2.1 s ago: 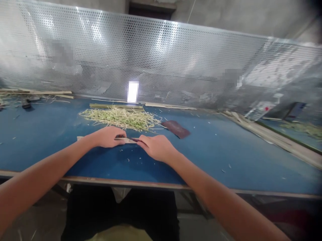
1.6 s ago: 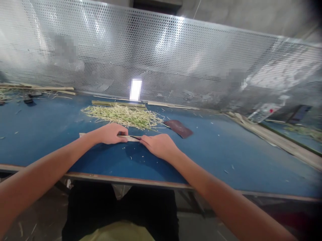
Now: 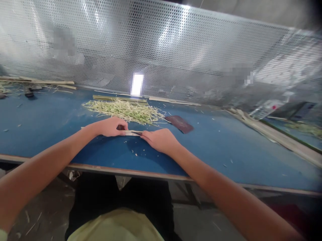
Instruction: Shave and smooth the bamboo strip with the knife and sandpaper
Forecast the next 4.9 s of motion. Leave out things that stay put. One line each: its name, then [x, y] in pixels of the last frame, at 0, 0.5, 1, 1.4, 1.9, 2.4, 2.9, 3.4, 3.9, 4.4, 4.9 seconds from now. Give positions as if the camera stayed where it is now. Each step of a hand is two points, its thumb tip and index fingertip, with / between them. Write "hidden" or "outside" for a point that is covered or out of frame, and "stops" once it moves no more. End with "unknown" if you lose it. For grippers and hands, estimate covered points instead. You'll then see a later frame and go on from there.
small red-handled knife: [139, 134] [139, 135] [140, 136] [140, 136] [140, 137] [140, 137] [148, 130] [153, 128] [153, 129] stops
left hand: [127, 134]/[125, 134] [127, 134]/[125, 135] [128, 133]/[128, 134] [127, 131]/[128, 134] [127, 132]/[128, 133] [127, 132]/[128, 133] [126, 132]/[128, 134] [131, 134]/[134, 132] [131, 130]/[129, 132] [132, 134]/[130, 136] [132, 133]/[130, 130]
right hand: [142, 136]/[145, 136] [140, 138]/[140, 138] [143, 137]/[143, 138] [142, 137]/[140, 135] [142, 137]/[142, 137] [143, 138]/[144, 137] [149, 133]/[154, 136] [151, 128]/[154, 132] [151, 128]/[153, 134] [150, 129]/[152, 134] [150, 130]/[150, 133]

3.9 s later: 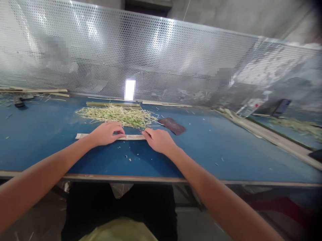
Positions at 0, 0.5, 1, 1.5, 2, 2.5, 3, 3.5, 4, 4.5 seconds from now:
small red-handled knife: [146, 133] [147, 134] [146, 134] [139, 138] [139, 139] [137, 140] [137, 140] [137, 140] [136, 141] [135, 142]
left hand: [125, 135]/[123, 137] [126, 139]/[124, 140] [126, 138]/[124, 135] [125, 140]/[123, 136] [124, 141]/[122, 137] [123, 139]/[120, 138] [123, 139]/[121, 138] [123, 138]/[121, 138] [117, 141]/[115, 140] [118, 140]/[115, 139]
right hand: [144, 132]/[147, 138] [143, 133]/[145, 138] [143, 134]/[143, 136] [138, 139]/[141, 142] [138, 140]/[141, 142] [137, 141]/[140, 143] [138, 140]/[140, 142] [138, 141]/[139, 142] [137, 142]/[141, 144] [136, 144]/[135, 141]

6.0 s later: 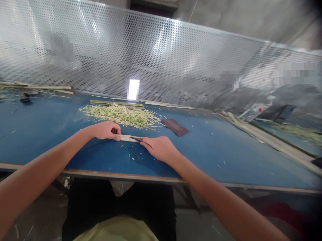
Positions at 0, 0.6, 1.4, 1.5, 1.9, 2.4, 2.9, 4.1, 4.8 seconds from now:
green-backed bamboo strip: [125, 138] [125, 138] [127, 138] [127, 139] [128, 137] [116, 156] [115, 130] [116, 125] [115, 129]
small red-handled knife: [139, 140] [138, 141] [139, 143] [139, 143] [153, 131] [144, 157] [133, 128] [130, 126] [133, 130]
left hand: [121, 139]/[118, 138] [121, 139]/[117, 138] [120, 140]/[117, 138] [120, 140]/[117, 138] [123, 135]/[118, 136] [103, 151]/[99, 155] [103, 126]/[100, 128] [103, 122]/[99, 124] [106, 127]/[102, 129]
right hand: [141, 142]/[143, 143] [140, 143]/[138, 141] [139, 145]/[140, 145] [140, 145]/[141, 146] [148, 135]/[152, 133] [144, 159]/[141, 161] [132, 131]/[135, 132] [135, 127]/[134, 127] [138, 131]/[139, 132]

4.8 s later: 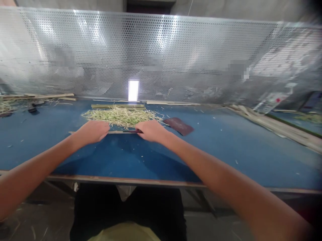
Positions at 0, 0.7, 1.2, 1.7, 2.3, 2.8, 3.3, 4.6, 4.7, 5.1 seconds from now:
green-backed bamboo strip: [116, 133] [120, 158] [126, 128] [134, 160] [141, 128] [131, 122] [122, 123] [130, 118] [130, 118] [132, 115]
small red-handled knife: [134, 132] [147, 174] [143, 128] [168, 168] [158, 130] [160, 119] [151, 119] [171, 116] stops
left hand: [107, 131]/[103, 133] [106, 154]/[102, 156] [115, 124]/[113, 127] [117, 159]/[115, 161] [130, 126]/[129, 126] [125, 122]/[118, 120] [122, 126]/[114, 123] [113, 119]/[112, 115] [112, 118]/[112, 114] [109, 111]/[108, 113]
right hand: [140, 133]/[140, 134] [150, 171]/[152, 170] [146, 128]/[147, 129] [170, 166]/[170, 167] [162, 130]/[163, 131] [158, 121]/[162, 124] [147, 124]/[152, 126] [167, 116]/[174, 123] stops

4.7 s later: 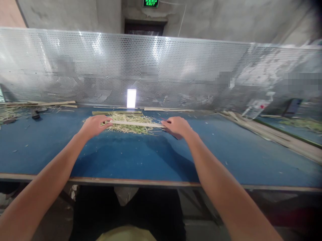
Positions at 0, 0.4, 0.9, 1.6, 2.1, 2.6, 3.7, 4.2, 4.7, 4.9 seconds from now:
green-backed bamboo strip: [129, 123] [130, 121] [131, 121] [129, 124] [125, 132] [127, 130] [125, 129] stops
small red-handled knife: [167, 122] [166, 121] [157, 122] [152, 124] [148, 129] [152, 126] [165, 119] [164, 120] [162, 120] [161, 118]
left hand: [112, 123]/[112, 120] [109, 117]/[108, 119] [101, 109]/[98, 116] [113, 118]/[112, 114] [126, 135]/[126, 126] [118, 131]/[112, 128] [116, 130]/[109, 127] [116, 130]/[110, 127] [116, 130]/[112, 125] [116, 129]/[112, 124]
right hand: [162, 122]/[169, 128] [160, 120]/[169, 128] [150, 123]/[156, 132] [145, 126]/[157, 132] [141, 129]/[152, 136] [147, 125]/[155, 134] [160, 120]/[162, 126] [159, 121]/[163, 128] [157, 122]/[162, 128] [155, 120]/[158, 129]

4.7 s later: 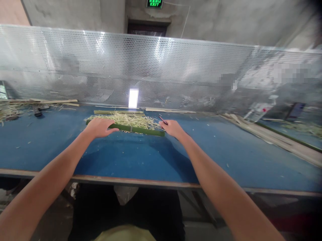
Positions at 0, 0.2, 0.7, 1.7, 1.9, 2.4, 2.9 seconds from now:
green-backed bamboo strip: [126, 129] [127, 128] [132, 126] [135, 118] [121, 117] [126, 137] [133, 150]
small red-handled knife: [164, 120] [163, 119] [164, 119] [168, 116] [155, 118] [141, 132] [134, 141]
left hand: [118, 129]/[113, 125] [118, 129]/[114, 123] [117, 126]/[110, 120] [103, 112]/[98, 113] [90, 98]/[96, 103] [121, 104]/[123, 110] [135, 126]/[124, 134]
right hand: [159, 123]/[163, 129] [157, 121]/[159, 130] [155, 126]/[161, 130] [158, 122]/[160, 126] [145, 125]/[147, 129] [137, 133]/[139, 140] [134, 141]/[137, 146]

